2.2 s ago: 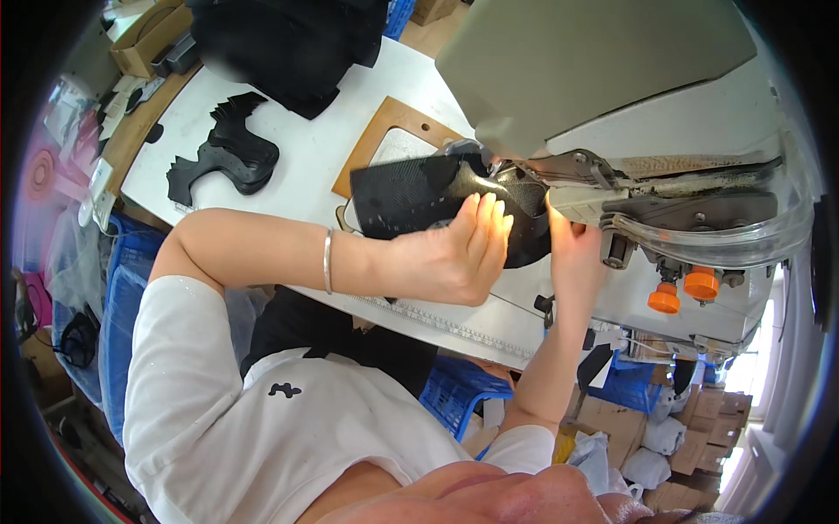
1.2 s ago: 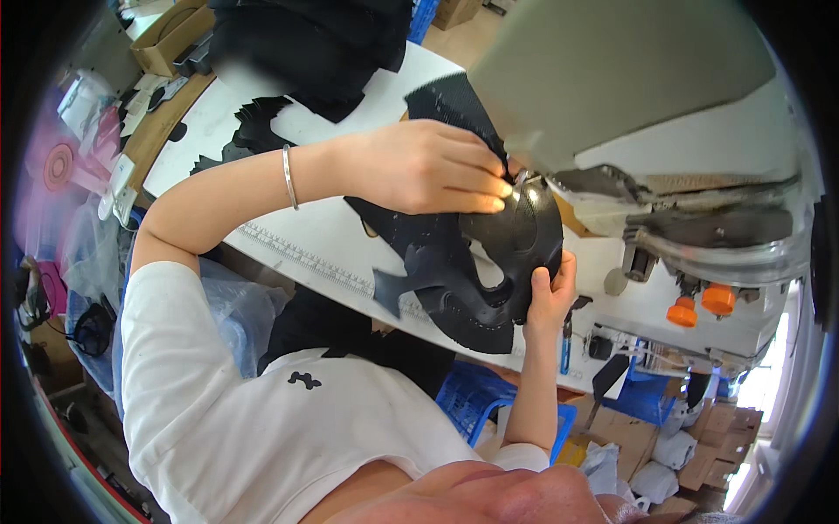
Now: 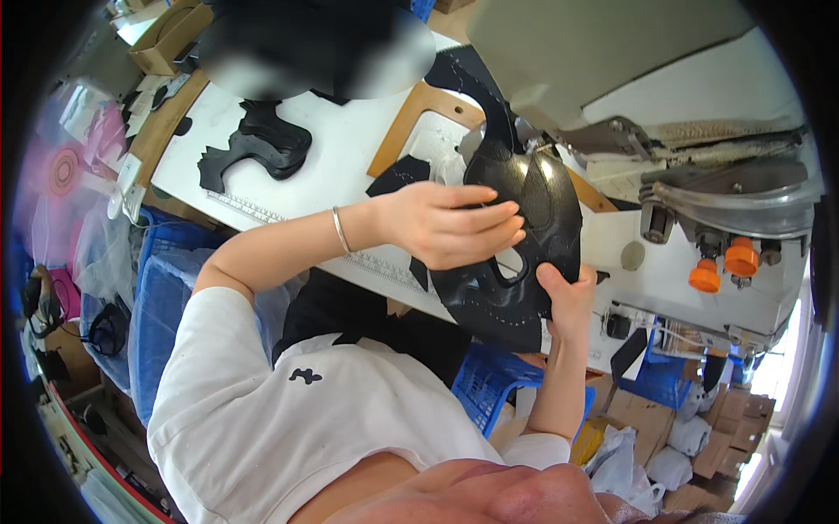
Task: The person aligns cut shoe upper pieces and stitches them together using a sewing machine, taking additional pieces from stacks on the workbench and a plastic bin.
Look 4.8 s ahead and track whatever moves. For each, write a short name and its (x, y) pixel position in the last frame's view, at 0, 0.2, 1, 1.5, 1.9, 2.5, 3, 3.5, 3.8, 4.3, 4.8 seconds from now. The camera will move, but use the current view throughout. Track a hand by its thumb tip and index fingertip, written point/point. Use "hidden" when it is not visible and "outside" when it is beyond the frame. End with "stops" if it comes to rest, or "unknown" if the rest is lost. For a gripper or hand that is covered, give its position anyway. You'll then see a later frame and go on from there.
black shoe upper: (518, 196) (516, 187) (520, 197) (520, 194) (522, 192) (523, 195) (527, 202) (531, 199) (523, 187) (506, 176) (503, 164)
left hand: (496, 230)/(510, 228) (496, 228)/(511, 227) (499, 227)/(521, 224) (495, 221)/(510, 218) (498, 219)/(513, 219) (500, 202)/(518, 200) (497, 195)/(523, 190) (504, 244)/(520, 189) (485, 246)/(510, 182) (453, 219)/(477, 197) (456, 197)/(481, 175)
right hand: (535, 263)/(535, 254) (537, 265)/(538, 248) (544, 259)/(538, 252) (535, 256)/(533, 244) (540, 254)/(538, 244) (543, 245)/(538, 240) (542, 234)/(540, 234) (530, 226)/(528, 226) (513, 222)/(509, 215) (504, 203)/(495, 196) (508, 187)/(500, 178)

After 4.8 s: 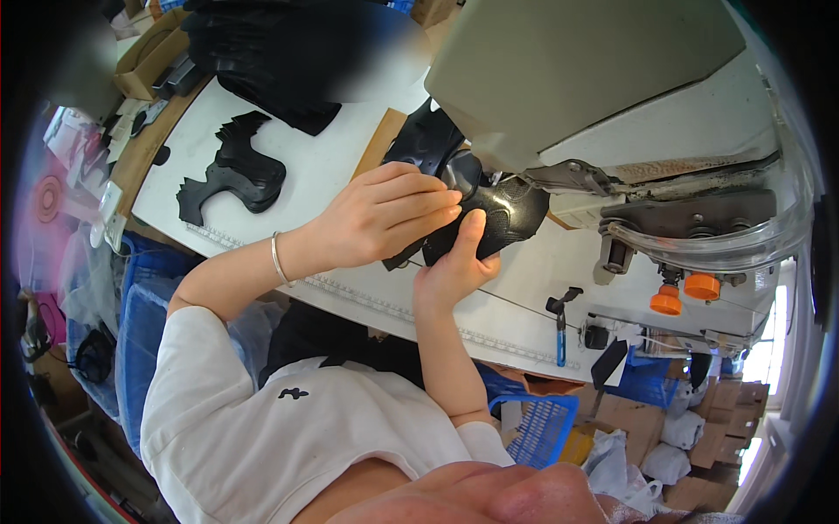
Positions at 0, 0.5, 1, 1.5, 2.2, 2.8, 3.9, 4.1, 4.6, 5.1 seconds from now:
black shoe upper: (469, 194) (468, 198) (469, 199) (468, 207) (471, 209) (471, 210) (460, 211) (462, 206) (470, 199) (472, 207)
left hand: (425, 228)/(448, 207) (448, 200)/(457, 183) (455, 197)/(466, 180) (461, 201)/(467, 187) (460, 217)/(473, 187) (448, 219)/(462, 199) (424, 211)/(450, 198) (423, 213)/(449, 198) (436, 208)/(454, 193) (460, 206)/(466, 192)
right hand: (475, 215)/(468, 206) (473, 215)/(461, 216) (491, 209)/(482, 219) (510, 201)/(502, 205) (485, 240)/(479, 226) (450, 228)/(446, 213) (435, 224)/(431, 215) (436, 223)/(431, 213) (448, 218)/(438, 214) (453, 231)/(446, 229)

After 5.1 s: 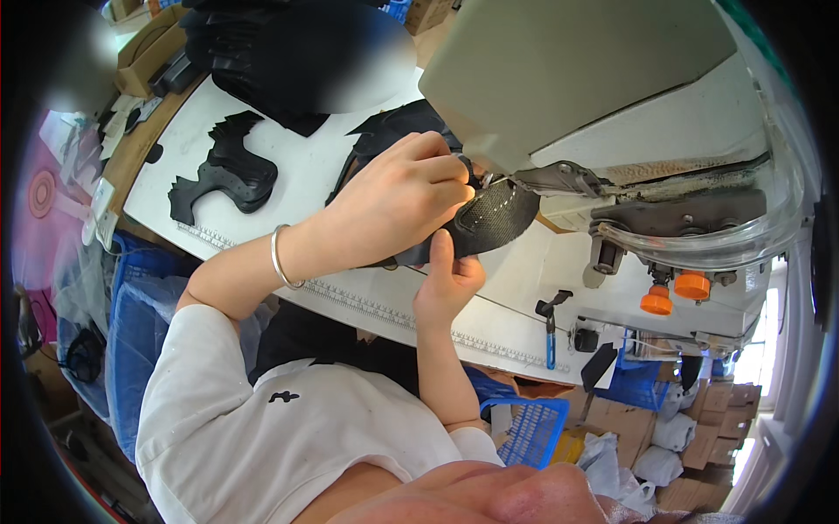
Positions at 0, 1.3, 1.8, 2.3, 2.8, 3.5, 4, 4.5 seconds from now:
black shoe upper: (464, 210) (457, 223) (459, 213) (468, 214) (465, 210) (478, 213) (472, 238) (468, 222)
left hand: (451, 208)/(458, 194) (421, 207)/(460, 204) (427, 225)/(468, 207) (421, 250)/(442, 246) (434, 254)/(451, 256) (453, 230)/(464, 232) (440, 220)/(460, 218) (429, 211)/(453, 214)
right hand: (444, 234)/(437, 231) (500, 215)/(488, 218) (516, 264)/(522, 271) (507, 265)/(519, 281) (504, 253)/(493, 257) (526, 245)/(521, 270) (512, 237)/(506, 254) (502, 227)/(494, 241)

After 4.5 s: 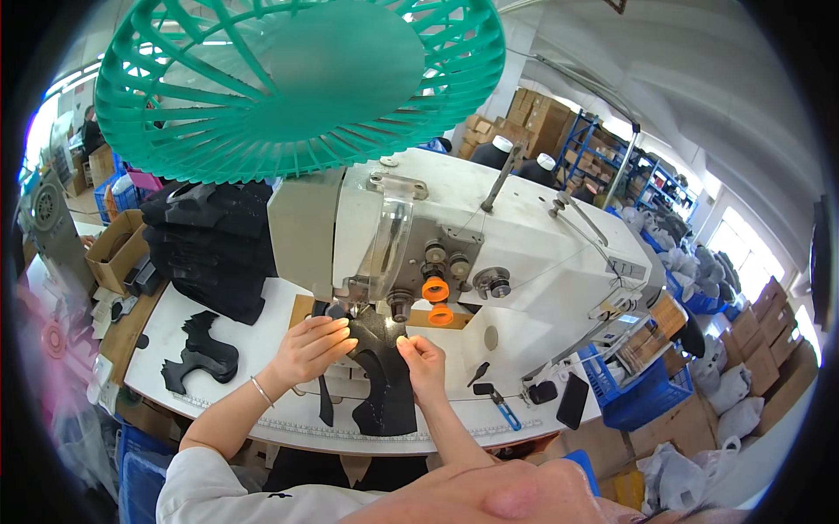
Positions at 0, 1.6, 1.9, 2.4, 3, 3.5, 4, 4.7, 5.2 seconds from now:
right hand: (399, 341)/(399, 353) (412, 338)/(413, 356) (404, 342)/(405, 357) (403, 340)/(406, 356) (403, 339)/(403, 355) (405, 339)/(406, 354) (403, 339)/(402, 353) (409, 341)/(416, 359) (410, 342)/(414, 358)

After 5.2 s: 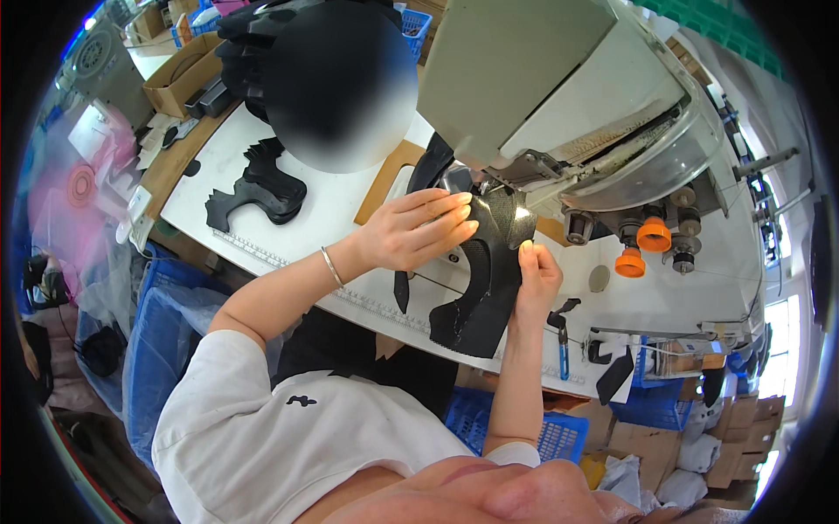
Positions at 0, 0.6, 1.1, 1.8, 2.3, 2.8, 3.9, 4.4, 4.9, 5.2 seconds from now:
black shoe upper: (482, 233) (487, 220) (482, 225) (469, 228) (462, 212) stops
left hand: (452, 232)/(469, 221) (453, 226)/(468, 217) (444, 216)/(463, 209) (425, 200)/(459, 193) (455, 276)/(471, 268) (449, 261)/(459, 260) (454, 264)/(466, 256) (463, 261)/(473, 251) stops
right hand: (522, 242)/(517, 263) (520, 245)/(516, 268) (512, 246)/(510, 273) (498, 247)/(495, 277) (492, 240)/(490, 270) (480, 234)/(473, 254) (481, 233)/(473, 253) (487, 237)/(481, 252) (487, 243)/(481, 263) (489, 241)/(483, 261)

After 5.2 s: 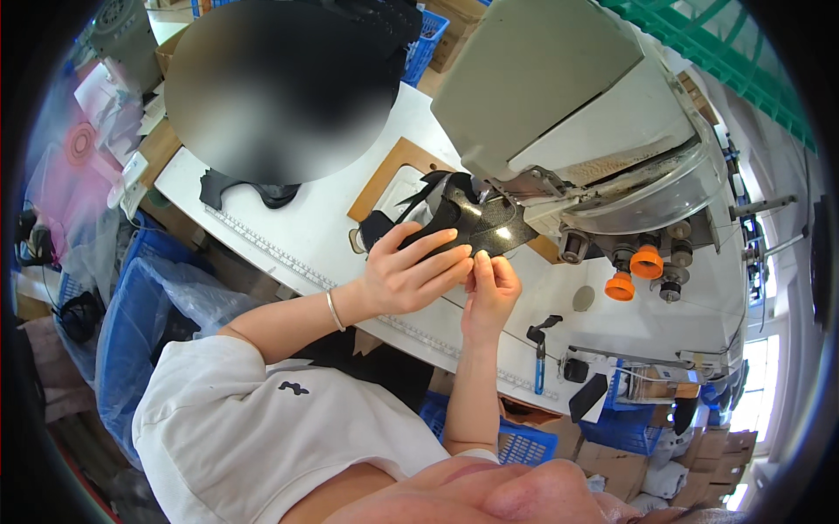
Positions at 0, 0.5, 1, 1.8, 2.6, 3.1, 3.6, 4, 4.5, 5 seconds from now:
black shoe upper: (461, 217) (457, 213) (450, 207) (444, 205) (432, 199) (451, 185) (484, 210) (492, 209) (512, 207) (414, 205)
left hand: (453, 270)/(461, 261) (455, 261)/(459, 255) (462, 251)/(467, 244) (469, 252)/(483, 238) (472, 250)/(474, 235) (464, 244)/(477, 227) (447, 227)/(464, 216) (447, 209)/(462, 205) (476, 159)/(486, 156) (369, 328)/(403, 266)
right hand: (480, 252)/(472, 271) (482, 247)/(473, 267) (489, 237)/(480, 255) (528, 234)/(524, 208) (525, 235)/(520, 213) (513, 245)/(516, 226) (491, 260)/(493, 257) (503, 248)/(502, 226) (518, 240)/(514, 218) (440, 240)/(440, 221)

